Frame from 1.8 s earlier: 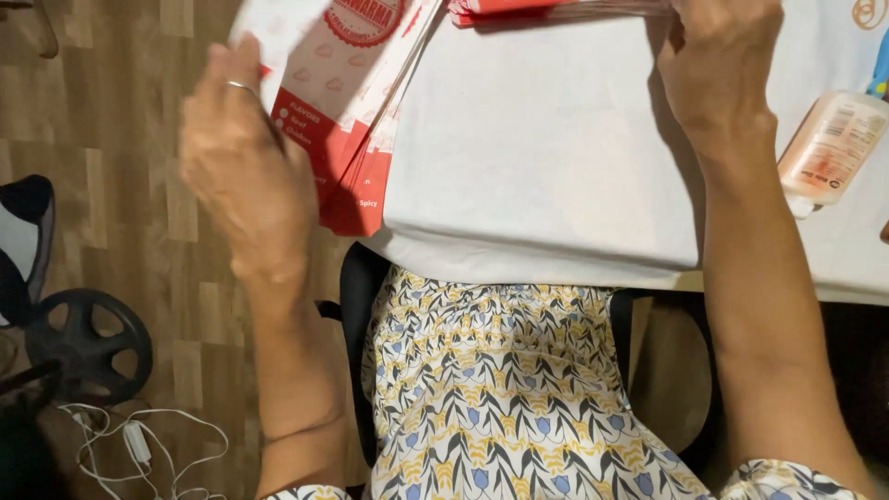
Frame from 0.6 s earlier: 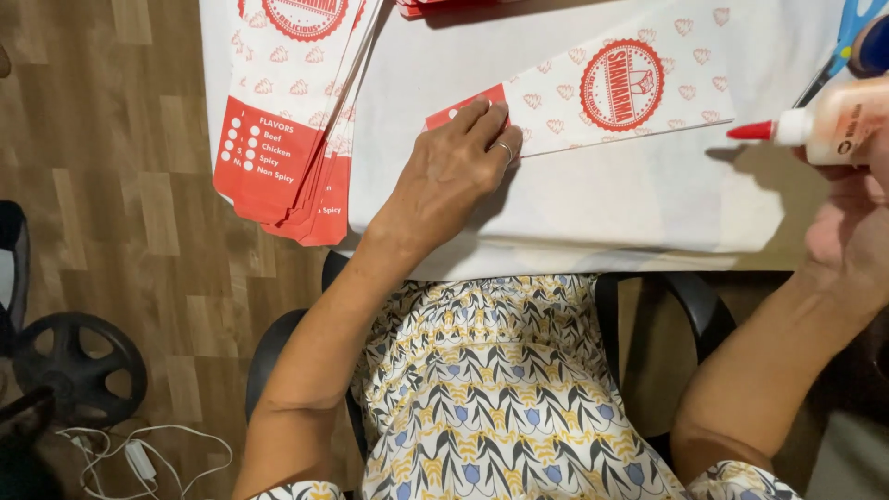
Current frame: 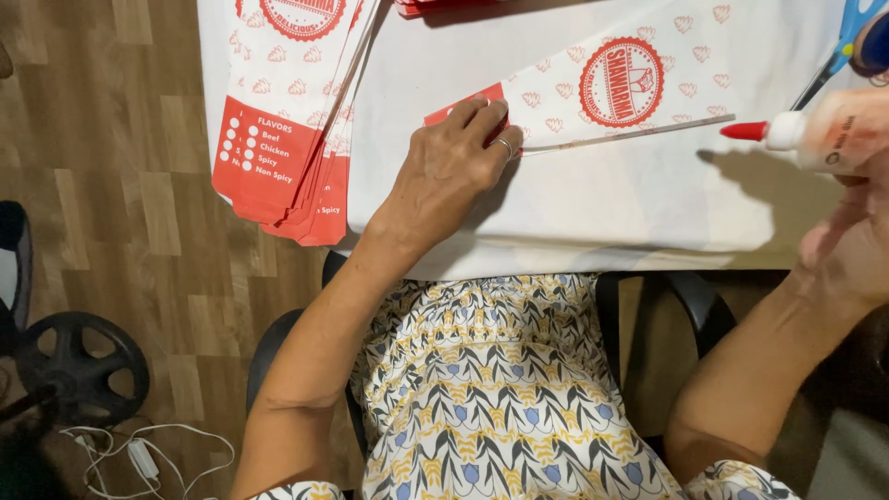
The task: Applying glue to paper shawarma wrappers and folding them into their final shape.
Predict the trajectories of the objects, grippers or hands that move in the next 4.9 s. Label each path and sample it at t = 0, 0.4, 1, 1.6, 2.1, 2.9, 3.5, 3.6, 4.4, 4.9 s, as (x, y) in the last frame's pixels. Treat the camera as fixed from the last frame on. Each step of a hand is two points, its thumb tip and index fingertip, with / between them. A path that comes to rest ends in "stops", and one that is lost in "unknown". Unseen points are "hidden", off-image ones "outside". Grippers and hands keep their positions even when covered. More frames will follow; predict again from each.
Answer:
glue bottle with red tip: (838, 132) (748, 124) (833, 115) (586, 142) (770, 133) (813, 151) stops
left hand: (496, 140)/(502, 135) (497, 102)/(486, 106) (492, 89)/(480, 96) (484, 76)/(479, 90) (509, 135)/(496, 134) (497, 133)/(496, 131) (492, 135)/(496, 132) (493, 138)/(495, 134) (538, 111)/(553, 88) (432, 135)/(428, 85)
right hand: (861, 146)/(854, 134) (747, 124)/(818, 114) (837, 106)/(799, 113) (592, 150)/(633, 139) (797, 123)/(816, 105) (662, 131)/(665, 134) (665, 127)/(667, 134) (665, 123)/(661, 132) (592, 129)/(606, 58) (611, 138)/(669, 10)

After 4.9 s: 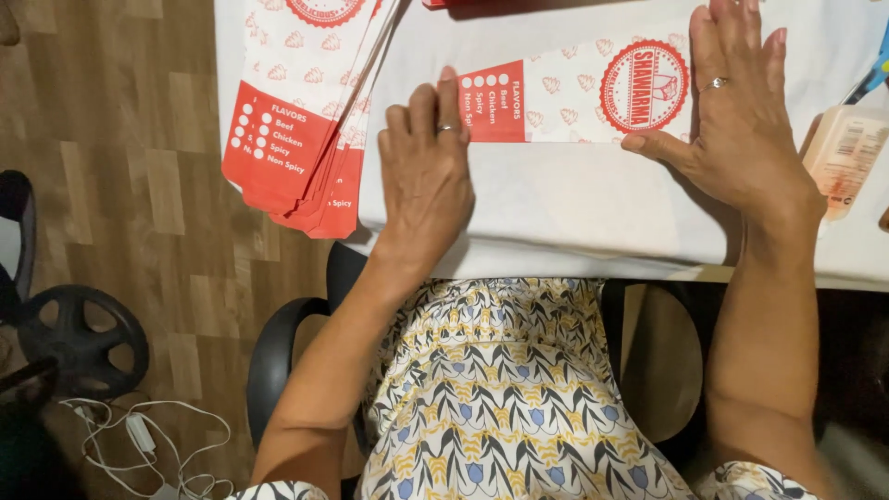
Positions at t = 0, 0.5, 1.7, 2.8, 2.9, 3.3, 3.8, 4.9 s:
glue bottle with red tip: (843, 161) (843, 161) (843, 161) (835, 164) (872, 166) (870, 176) (818, 162) (657, 146)
red and white shawarma wrapper: (601, 93) (598, 91) outside hidden hidden hidden hidden hidden
red and white shawarma wrapper: (304, 58) (304, 58) (321, 40) (601, 108) (600, 109) (608, 105) (609, 103) (614, 75)
left hand: (447, 128)/(446, 77) (528, 121)/(510, 65) (253, 79)/(242, 33) (526, 144)/(528, 121) (527, 137)/(525, 123) (522, 94)/(510, 95) (523, 90)/(511, 93) (514, 71)/(500, 86)
right hand: (631, 138)/(699, 8) (674, 103)/outside outside (795, 172)/(839, 164) (844, 173)/(877, 153) (835, 172)/(870, 154) (777, 159)/(845, 152) (628, 154)/(693, 135)

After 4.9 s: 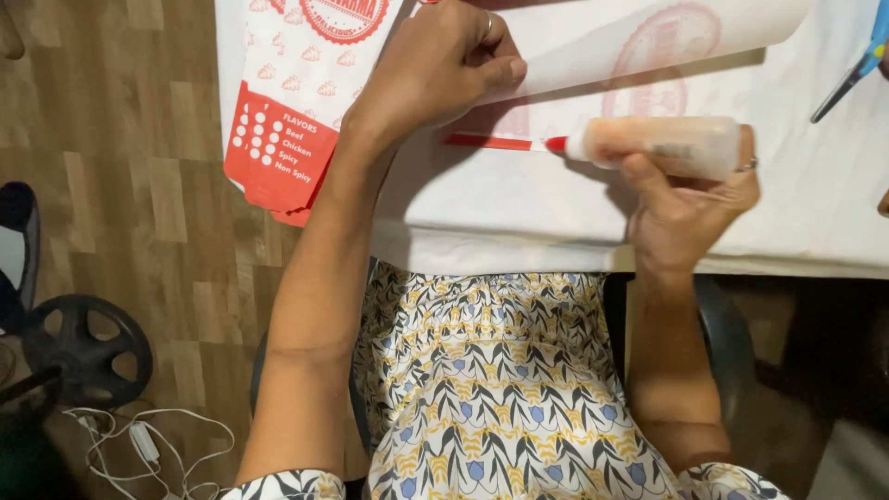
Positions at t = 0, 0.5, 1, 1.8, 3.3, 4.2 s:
glue bottle with red tip: (656, 146) (610, 122) (811, 171) stops
red and white shawarma wrapper: (614, 75) (617, 72) (607, 105) stops
left hand: (514, 73)/(499, 88) (521, 84)/(502, 93) (525, 132)/(526, 137) (527, 144)/(533, 132) (418, 153)/(423, 86) (525, 145)/(517, 77)
right hand: (627, 153)/(693, 133) (592, 131)/(621, 116) (834, 161)/(874, 149) (695, 146)/(694, 151) (608, 148)/(708, 29) (630, 201)/(741, 130)

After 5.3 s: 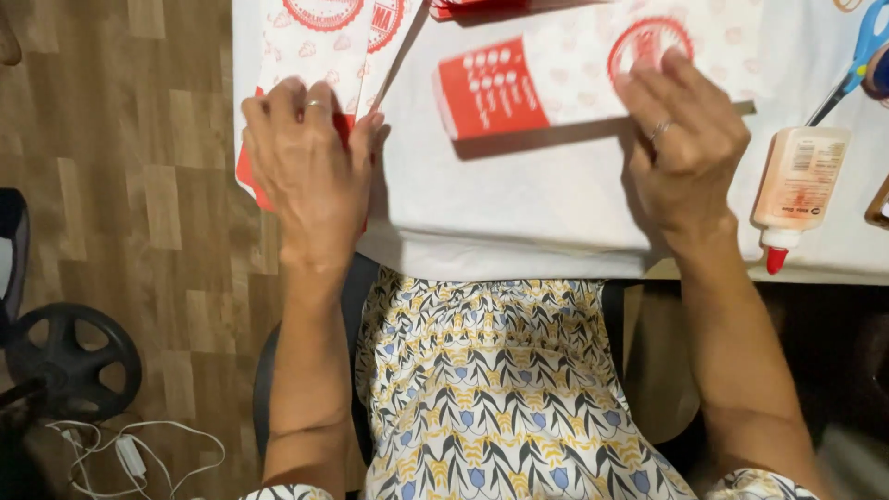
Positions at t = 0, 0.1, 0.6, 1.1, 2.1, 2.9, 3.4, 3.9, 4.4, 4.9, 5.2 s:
glue bottle with red tip: (799, 183) (799, 183) (798, 181) (829, 146) (838, 136) (547, 141) (795, 171) (805, 179) stops
red and white shawarma wrapper: (604, 69) (590, 95) (594, 93) (597, 95) (601, 101) (596, 75) (592, 98) (594, 98) (595, 99) (605, 69) (316, 50)
left hand: (374, 112)/(329, 96) (404, 110)/(384, 90) (526, 141)/(521, 137) (518, 117)/(508, 124) (507, 105)/(501, 113) (500, 76)/(482, 93) (514, 171)/(531, 146) (518, 175)/(537, 146) (550, 117)/(513, 100) (556, 106)/(532, 84) (284, 21)/(282, 23)
right hand: (634, 91)/(625, 73) (611, 115)/(609, 104) (782, 181)/(866, 150) (842, 153)/(861, 139) (851, 136)/(832, 127) (541, 150)/(582, 130) (842, 140)/(837, 131) (551, 210)/(590, 140) (629, 170)/(719, 117) (657, 156)/(756, 111) (668, 161)/(744, 113)

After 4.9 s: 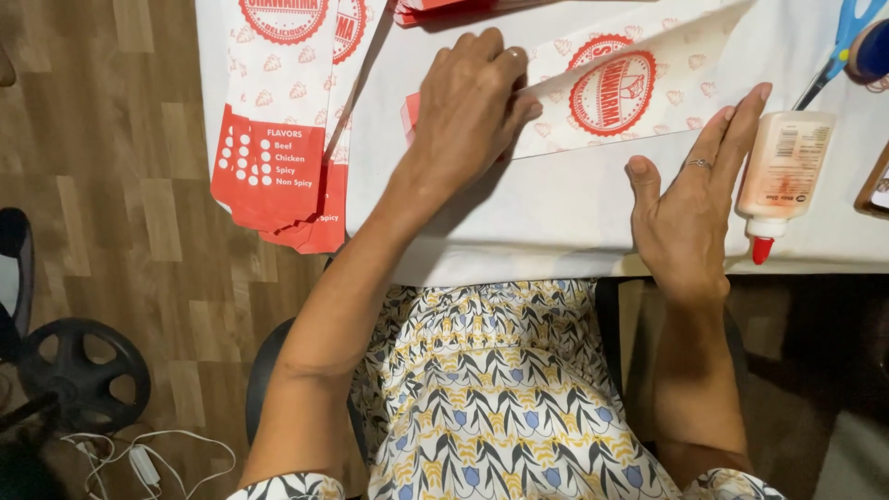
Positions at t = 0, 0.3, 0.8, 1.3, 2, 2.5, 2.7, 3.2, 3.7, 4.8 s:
glue bottle with red tip: (783, 171) (783, 171) (781, 171) (775, 141) (802, 119) (820, 120) (820, 120) (650, 124) (550, 114) (791, 167)
red and white shawarma wrapper: (579, 61) (279, 55) (274, 74) stops
red and white shawarma wrapper: (572, 108) (572, 108) (572, 108) (570, 84) (570, 79) (570, 79) (569, 79) (564, 72) (562, 63) (574, 79)
left hand: (533, 101)/(506, 80) (236, 26)/(233, 29) (356, 115)/(336, 93) (489, 125)/(488, 120) (478, 84)/(465, 89) (478, 83)/(465, 89) (475, 82)/(461, 91) (471, 73)/(449, 80) (476, 76)/(452, 88) (513, 178)/(526, 127)
right hand: (637, 148)/(736, 98) (648, 153)/(722, 101) (769, 186)/(840, 160) (793, 152)/(822, 150) (797, 127)/(824, 112) (826, 120)/(812, 113) (826, 120)/(827, 110) (629, 136)/(682, 116) (543, 130)/(570, 98) (593, 180)/(655, 100)

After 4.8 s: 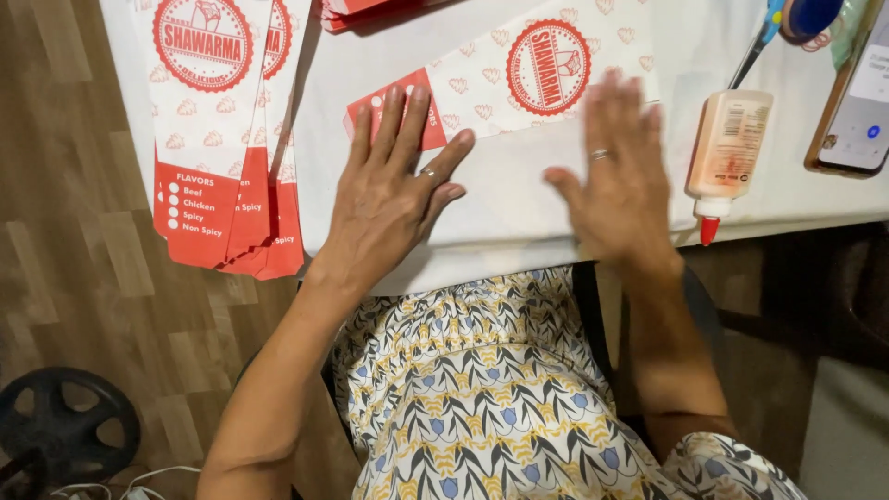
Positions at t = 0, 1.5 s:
left hand: (463, 185)/(469, 132) (456, 122)/(434, 108)
right hand: (544, 179)/(595, 94) (609, 125)/(677, 68)

